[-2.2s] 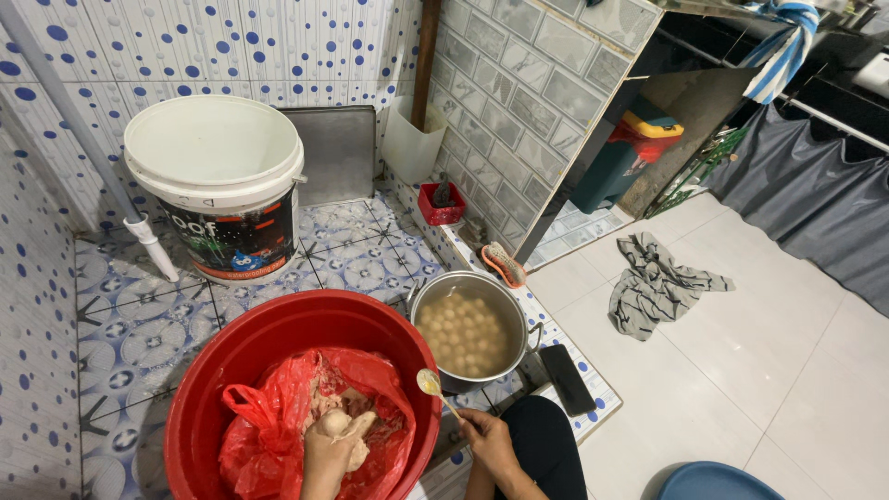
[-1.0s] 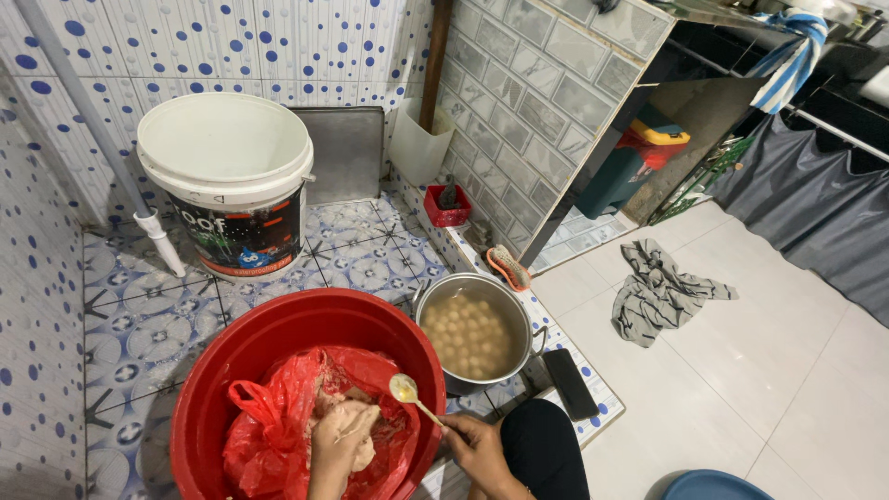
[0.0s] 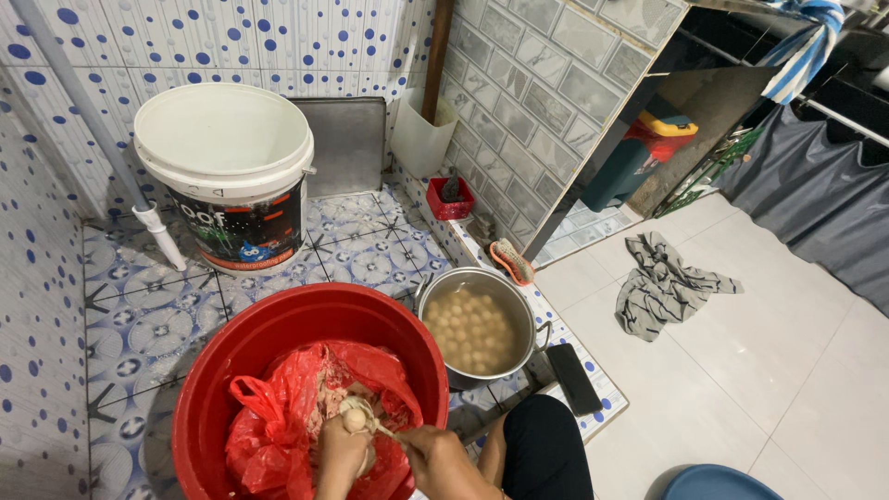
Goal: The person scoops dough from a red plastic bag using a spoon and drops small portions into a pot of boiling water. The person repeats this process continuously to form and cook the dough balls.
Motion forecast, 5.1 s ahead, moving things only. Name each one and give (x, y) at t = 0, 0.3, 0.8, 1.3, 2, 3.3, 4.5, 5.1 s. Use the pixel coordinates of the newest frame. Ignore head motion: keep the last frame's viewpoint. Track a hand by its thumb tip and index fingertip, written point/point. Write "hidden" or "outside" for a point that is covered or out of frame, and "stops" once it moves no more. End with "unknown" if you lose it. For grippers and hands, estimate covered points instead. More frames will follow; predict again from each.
metal spoon: (379, 428) (398, 426) (488, 350) (421, 419) (408, 440) (455, 382) stops
lump of beige dough: (353, 433) (349, 433) (351, 438) (358, 430) (379, 422) (346, 420) (351, 427) (356, 426)
small dough ball: (354, 418) (376, 412) (478, 341) hidden hidden hidden hidden hidden
left hand: (367, 427)/(366, 429) (366, 433)/(361, 436) (371, 438)/(358, 446) (379, 417)/(357, 439) (405, 417)/(399, 413) (372, 415)/(362, 416) (384, 413)/(360, 435) (384, 418)/(372, 426)
right hand: (404, 448)/(391, 439) (430, 446)/(417, 443) (496, 363)/(494, 358) (444, 434)/(435, 430) (439, 453)/(426, 448) (474, 403)/(467, 395) stops

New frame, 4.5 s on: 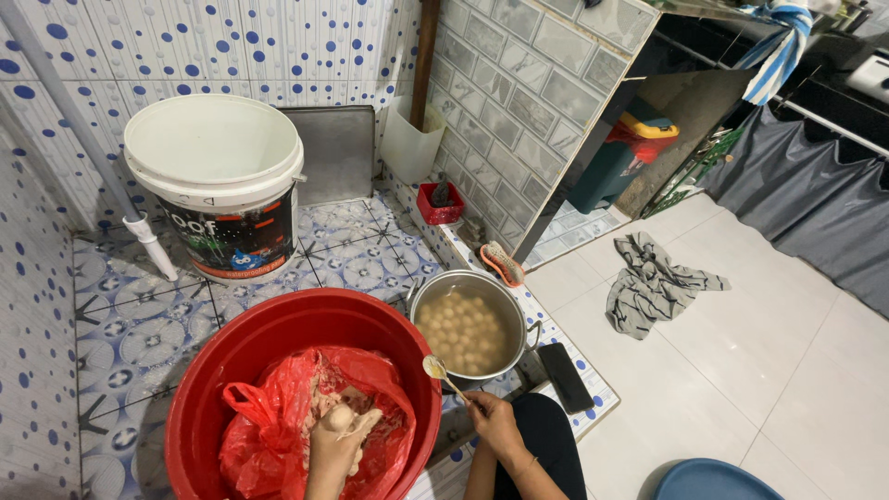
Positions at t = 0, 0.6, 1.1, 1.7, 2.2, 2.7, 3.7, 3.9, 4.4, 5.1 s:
metal spoon: (447, 381) (448, 381) (441, 385) (426, 393) (381, 412) (373, 429) (469, 361) (464, 361) (441, 367) (393, 451)
lump of beige dough: (343, 428) (349, 427) (327, 436) (336, 444) (344, 436) (341, 441) (336, 448) (335, 448) (337, 441) (365, 427)
small dough ball: hidden hidden hidden hidden (342, 432) (337, 430) (457, 350) (453, 358) hidden hidden
left hand: (376, 413)/(352, 435) (376, 418)/(365, 426) (332, 409)/(332, 424) (341, 417)/(356, 437) (376, 428)/(362, 431) (369, 430)/(357, 440) (354, 446)/(343, 459) (354, 447)/(340, 461) (359, 426)/(335, 447) (391, 431)/(388, 421)
right hand: (467, 403)/(460, 394) (468, 403)/(460, 395) (462, 409)/(456, 400) (452, 420)/(443, 410) (418, 440)/(405, 419) (406, 459)/(391, 434) (483, 375)/(478, 374) (483, 376)/(475, 374) (467, 387)/(457, 384) (423, 454)/(413, 454)

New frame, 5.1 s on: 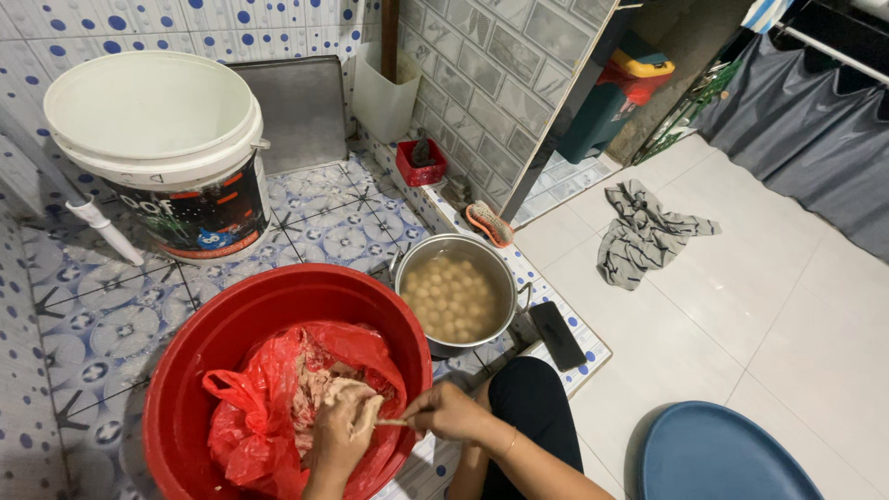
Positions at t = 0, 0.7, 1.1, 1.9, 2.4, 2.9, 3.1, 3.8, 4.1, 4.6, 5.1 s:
metal spoon: (379, 422) (453, 333) (444, 334) (438, 340) stops
lump of beige dough: (350, 400) (298, 408) (307, 411) (315, 411) (315, 412) (315, 410) (312, 410) (316, 409) (321, 401) (270, 411) (284, 408)
left hand: (376, 402)/(373, 392) (325, 398)/(291, 424) (322, 394)/(319, 390) (335, 401)/(329, 402) (306, 391)/(315, 401) (342, 399)/(325, 406) (342, 398)/(322, 421) (342, 396)/(325, 412) (344, 392)/(333, 399) (298, 393)/(283, 386) (298, 391)/(300, 395)
right hand: (411, 423)/(401, 423) (472, 354)/(464, 349) (462, 355)/(456, 347) stops

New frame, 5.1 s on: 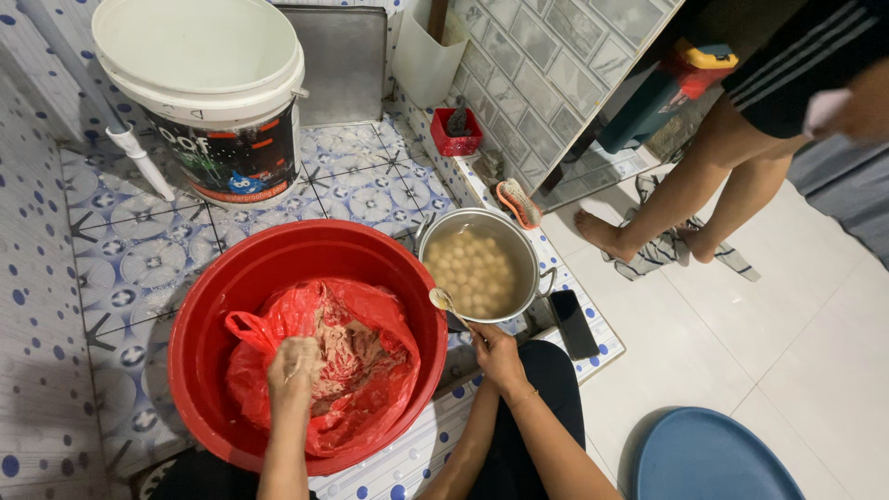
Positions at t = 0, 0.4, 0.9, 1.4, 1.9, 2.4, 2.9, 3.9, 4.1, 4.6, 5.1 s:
metal spoon: (454, 312) (454, 313) (441, 316) (369, 344) (362, 360) (411, 343) (474, 292) (484, 282) (497, 268) (492, 278) (483, 285)
lump of beige dough: (299, 358) (321, 354) (329, 352) (334, 359) (335, 362) (338, 364) (338, 369) (333, 376) (330, 378) (330, 377) hidden
small dough ball: hidden hidden hidden (337, 356) (335, 354) (393, 327) (461, 285) (466, 281) hidden hidden hidden
left hand: (313, 343)/(314, 348) (347, 351)/(336, 340) (340, 337)/(342, 359) (368, 354)/(354, 351) (363, 356)/(357, 354) (348, 368)/(347, 374) (352, 368)/(345, 380) (350, 375)/(342, 385) (350, 374)/(341, 385) (347, 376)/(339, 384) (368, 379)/(351, 383)
right hand: (474, 333)/(466, 323) (473, 333)/(468, 321) (463, 344)/(457, 333) (410, 374)/(397, 356) (395, 386)/(382, 366) (442, 367)/(430, 363) (490, 309)/(481, 304) (506, 296)/(498, 294) (517, 283)/(513, 285) (514, 297)/(507, 297) (494, 309)/(491, 305)

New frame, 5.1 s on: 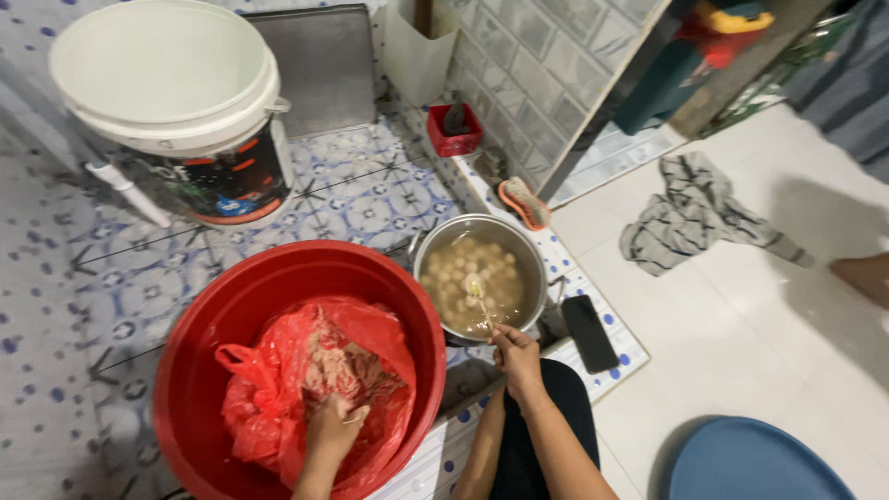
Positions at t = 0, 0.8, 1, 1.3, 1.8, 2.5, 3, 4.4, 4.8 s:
red plastic bag: (317, 382) (306, 401) (306, 399) (312, 394) (308, 398) (295, 397) (300, 401) (304, 411) (309, 413)
left hand: (365, 407)/(348, 411) (270, 371)/(254, 376) (277, 370)/(265, 371) (322, 415)/(324, 411) (292, 400)/(289, 406) (252, 391)/(231, 393) (195, 405)/(189, 408) (286, 404)/(288, 395) (295, 404)/(295, 403)

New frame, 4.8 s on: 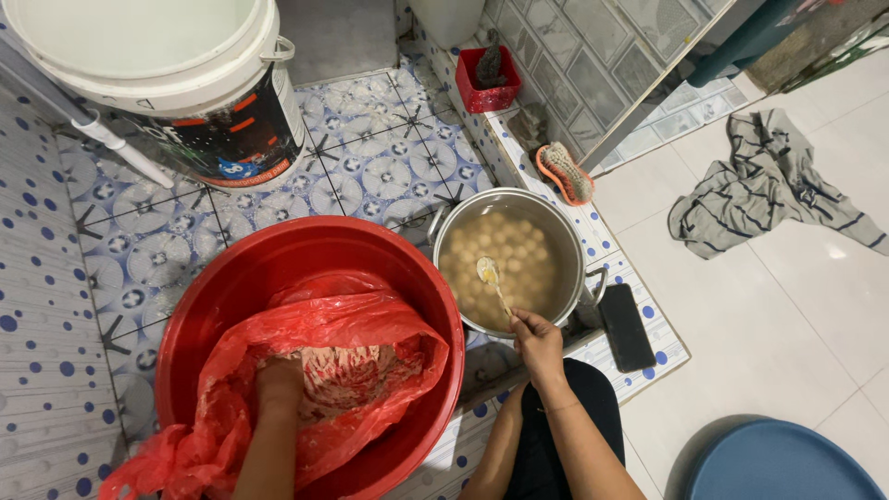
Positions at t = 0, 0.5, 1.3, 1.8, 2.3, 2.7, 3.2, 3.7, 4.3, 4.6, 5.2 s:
metal spoon: (496, 287) (494, 286) (518, 299) (461, 384) (448, 378) (403, 460) (420, 473) (477, 412) (501, 385) (503, 385) (495, 384)
red plastic bag: (313, 389) (311, 386) (310, 413) stops
lump of beige dough: hidden hidden (270, 436) (296, 406) (283, 413) (289, 412) (290, 403) (282, 414) (296, 405) (296, 413) (303, 406)
left hand: (298, 380)/(298, 377) (303, 411)/(303, 393) (207, 416)/(270, 397) (246, 380)/(283, 376) (301, 383)/(276, 392) (242, 386)/(291, 384) (312, 380)/(288, 389) (278, 379)/(297, 373) (324, 383)/(306, 389) (302, 384)/(316, 382) (320, 382)/(320, 389)
right hand: (513, 317)/(509, 309) (510, 316)/(506, 309) (529, 330)/(525, 321) (488, 415)/(478, 402) (474, 409)/(464, 395) (452, 481)/(427, 465) outside/(450, 491) (505, 451)/(496, 436) (522, 427)/(509, 414) stops

